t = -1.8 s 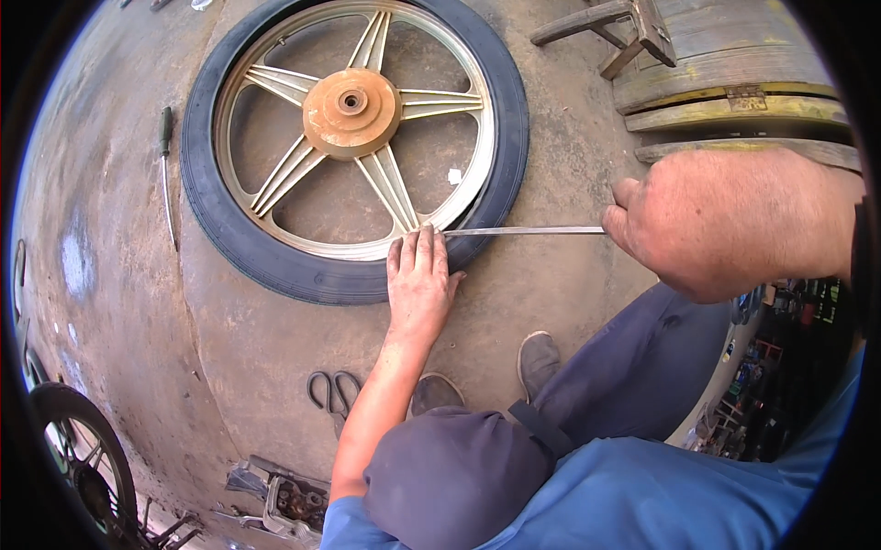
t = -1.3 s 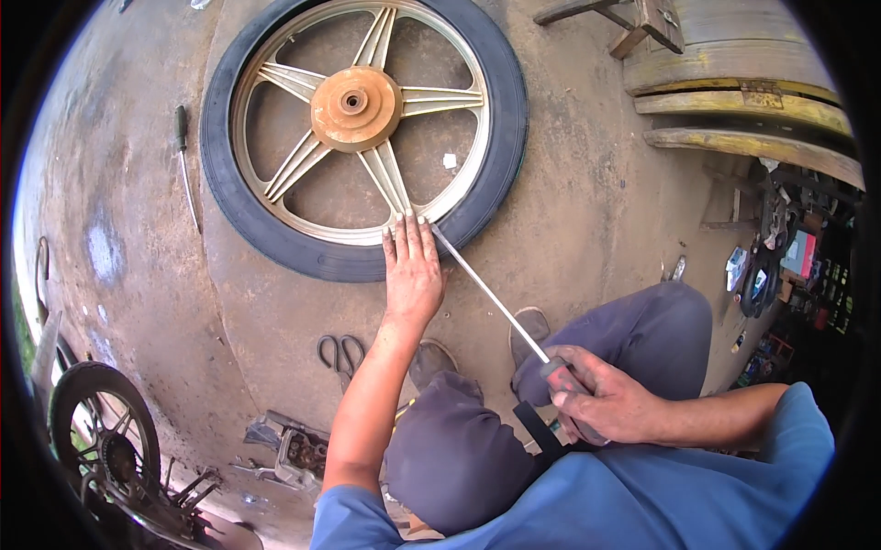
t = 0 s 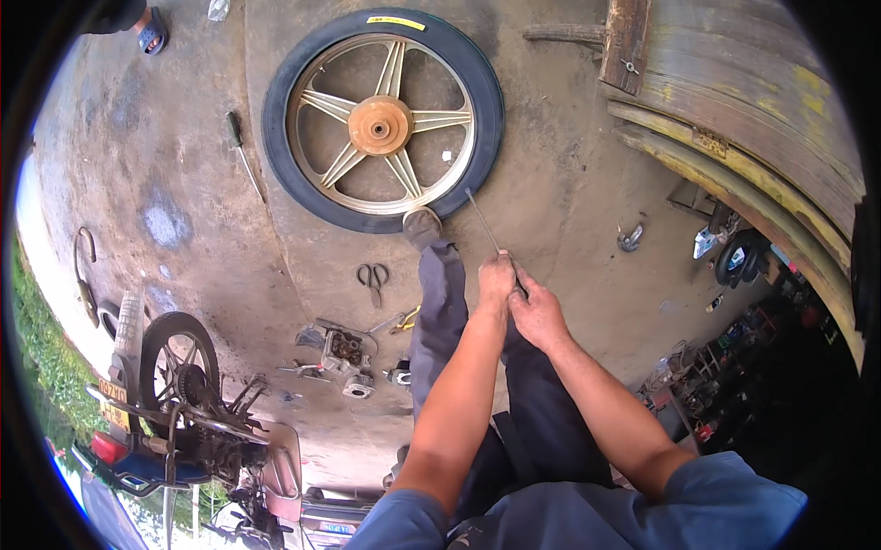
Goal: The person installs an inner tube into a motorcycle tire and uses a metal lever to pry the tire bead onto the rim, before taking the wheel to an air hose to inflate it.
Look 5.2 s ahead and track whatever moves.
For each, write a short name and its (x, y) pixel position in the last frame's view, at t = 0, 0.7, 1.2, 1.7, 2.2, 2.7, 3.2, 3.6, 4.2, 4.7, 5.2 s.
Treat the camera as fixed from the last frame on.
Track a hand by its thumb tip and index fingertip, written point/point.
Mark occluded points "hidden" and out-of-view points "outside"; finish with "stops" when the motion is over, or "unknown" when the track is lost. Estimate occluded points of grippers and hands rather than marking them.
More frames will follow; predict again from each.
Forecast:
long metal lever with red and black handle: (496, 246) (465, 219) (504, 187) (522, 141) (524, 109) (474, 83) (381, 16) (317, 24) (270, 53) (230, 103) (245, 94)
left hand: (502, 249)/(505, 258) (478, 219)/(474, 229) (511, 188)/(514, 193) (534, 139)/(539, 154) (534, 113)/(542, 128) (493, 81)/(505, 79) (392, 135)/(415, 122) (440, 162)/(457, 150) (393, 120)/(403, 100) (359, 121)/(367, 100) (395, 184)/(409, 170)
right hand: (511, 294)/(517, 264) (467, 246)/(473, 222) (508, 202)/(514, 191) (536, 154)/(541, 150) (542, 138)/(545, 123) (466, 83)/(478, 85) (398, 14)/(412, 10) (344, 4)/outside (271, 29)/(281, 24) (224, 92)/(232, 82) (251, 79)/(256, 69)

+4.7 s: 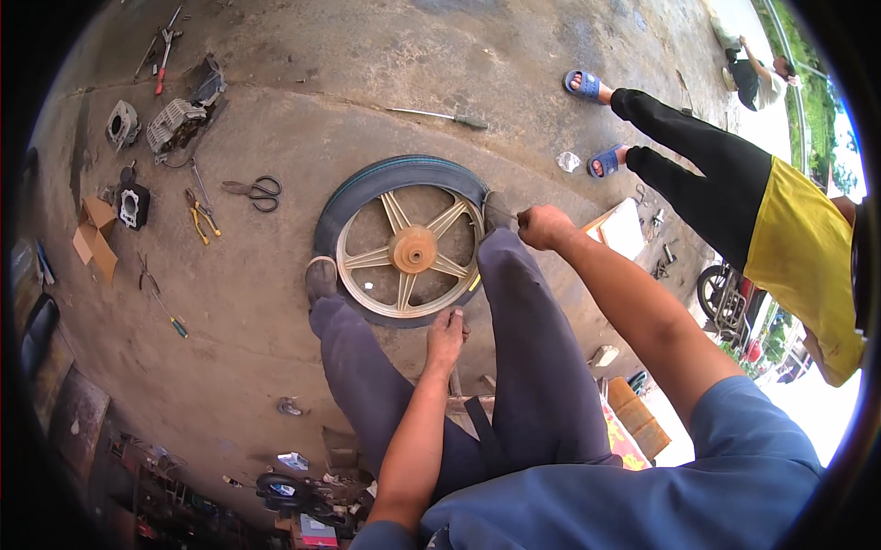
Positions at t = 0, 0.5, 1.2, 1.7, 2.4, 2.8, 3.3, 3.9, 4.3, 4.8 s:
long metal lever with red and black handle: (512, 216) (508, 228) (522, 217) (419, 295) (387, 264) (382, 262) (337, 239) (335, 190) (379, 253) (397, 258)
left hand: (457, 307)/(463, 307) (414, 322)/(416, 326) (505, 306)/(500, 307) (394, 258)/(400, 265) (364, 222)/(373, 228) (363, 211)/(372, 220) (345, 204)/(351, 210) (348, 169)/(366, 183) (382, 214)/(376, 222) (387, 207)/(391, 216)
right hand: (525, 230)/(523, 225) (517, 250)/(517, 245) (535, 233)/(535, 232) (449, 342)/(459, 338) (412, 310)/(418, 311) (387, 311)/(395, 317) (335, 230)/(329, 229) (356, 171)/(352, 181) (393, 243)/(388, 252) (408, 316)/(408, 318)

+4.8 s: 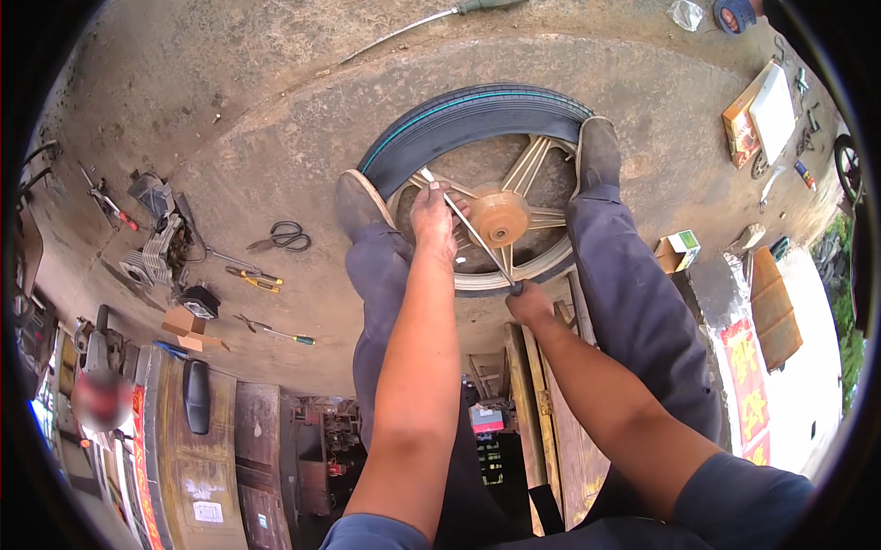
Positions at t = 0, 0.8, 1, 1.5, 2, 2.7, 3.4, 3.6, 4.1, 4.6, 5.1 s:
long metal lever with red and black handle: (475, 235) (466, 251) (459, 283) (297, 143) (456, 340) (517, 197) (511, 254) (517, 245) (474, 171) (536, 258) (534, 220)
left hand: (432, 183)/(445, 187) (429, 180)/(437, 179) (448, 212)/(456, 216) (322, 131)/(368, 144) (463, 268)/(464, 268) (467, 153)/(477, 155) (492, 198)/(495, 187) (485, 166)/(490, 175) (440, 109)/(448, 125) (509, 187)/(522, 191) (513, 135)/(530, 150)
right hand: (511, 297)/(514, 291) (467, 306)/(482, 306) (445, 319)/(453, 323) (251, 113)/(248, 120) (447, 387)/(449, 395) (549, 241)/(555, 238) (523, 321)/(538, 306) (529, 321)/(523, 253) (441, 134)/(424, 186) (555, 356)/(560, 335) (541, 264)/(544, 271)

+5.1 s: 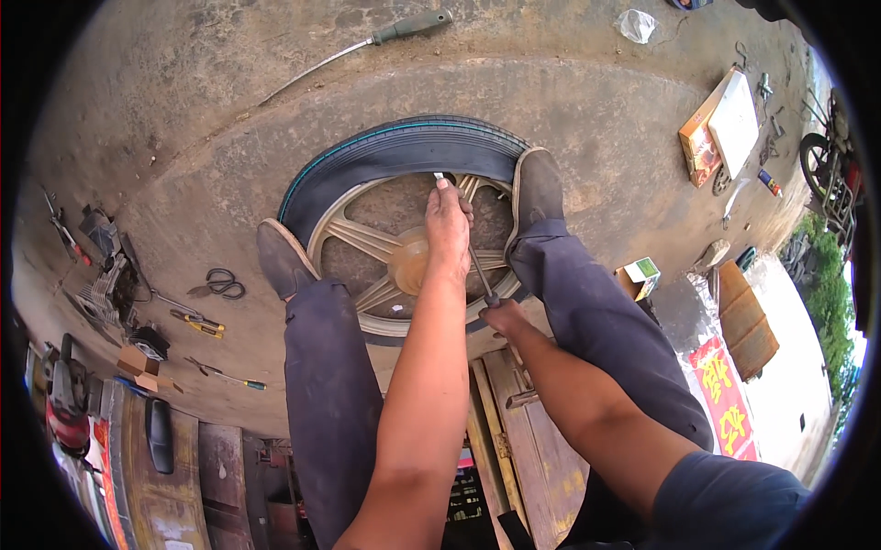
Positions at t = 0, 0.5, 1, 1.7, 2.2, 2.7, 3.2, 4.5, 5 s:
long metal lever with red and black handle: (474, 258) (459, 265) (493, 138) (594, 320) (614, 301) (797, 246) (755, 324) (529, 162) (612, 99)
left hand: (442, 168)/(463, 183) (456, 166)/(452, 181) (490, 109)/(534, 122) (572, 283)/(586, 295) (543, 235)/(576, 259) (516, 389)/(532, 378) (573, 351)/(581, 348) (581, 316)/(578, 306) (543, 181)/(499, 192)
right hand: (487, 304)/(492, 311) (460, 316)/(467, 320) (619, 39)/(542, 68) (619, 389)/(603, 332) (639, 308)/(602, 304) (765, 323)/(745, 302) (738, 348)/(742, 343) (591, 189)/(598, 166) (641, 143)/(647, 143)

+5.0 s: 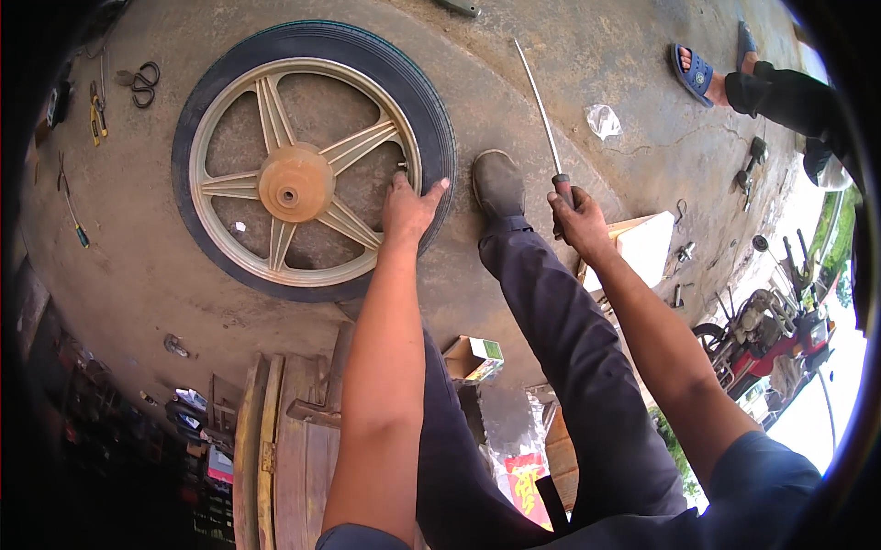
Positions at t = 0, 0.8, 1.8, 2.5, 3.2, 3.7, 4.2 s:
five-spoke motorcycle wheel with black tire: (303, 175) (257, 217) (135, 296) (86, 338) (120, 306) hidden (77, 387)
long metal lever with red and black handle: (548, 135) (541, 167) (541, 194) (390, 195) hidden hidden hidden
left hand: (445, 183)/(402, 178) (396, 335)/(328, 276) (96, 431)/(93, 409) (98, 411)/(96, 391) (148, 432)/(156, 438) (140, 339)/(153, 314) (250, 391)/(261, 384)
right hand: (551, 195)/(555, 205) (559, 226)/(570, 227) (559, 190)/(555, 191) (238, 175)/(253, 189) (185, 77)/(215, 74) unknown

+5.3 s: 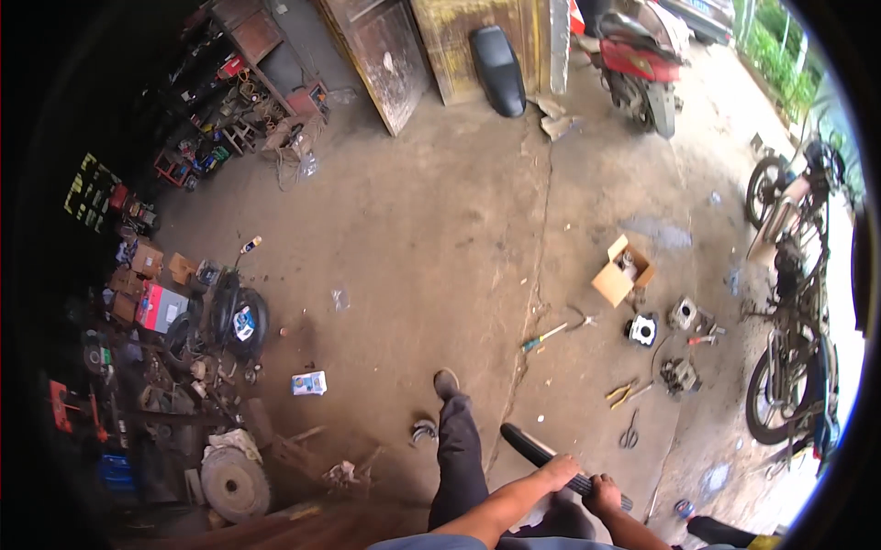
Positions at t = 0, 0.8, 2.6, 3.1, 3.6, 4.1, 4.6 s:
five-spoke motorcycle wheel with black tire: (562, 466) (324, 206) (298, 177) stops
left hand: (567, 474)/(569, 472) (319, 205)/(315, 197) (215, 262)/(217, 264) (192, 219)/(193, 219) (207, 151)/(207, 153) (217, 130)/(216, 132) (218, 125)/(217, 127)
right hand: (585, 494)/(590, 483) (483, 232)/(489, 230) (276, 157)/(280, 159) (267, 145)/(271, 145) (237, 109)/(238, 112) (252, 47)/(256, 47) (265, 33)/(267, 34)

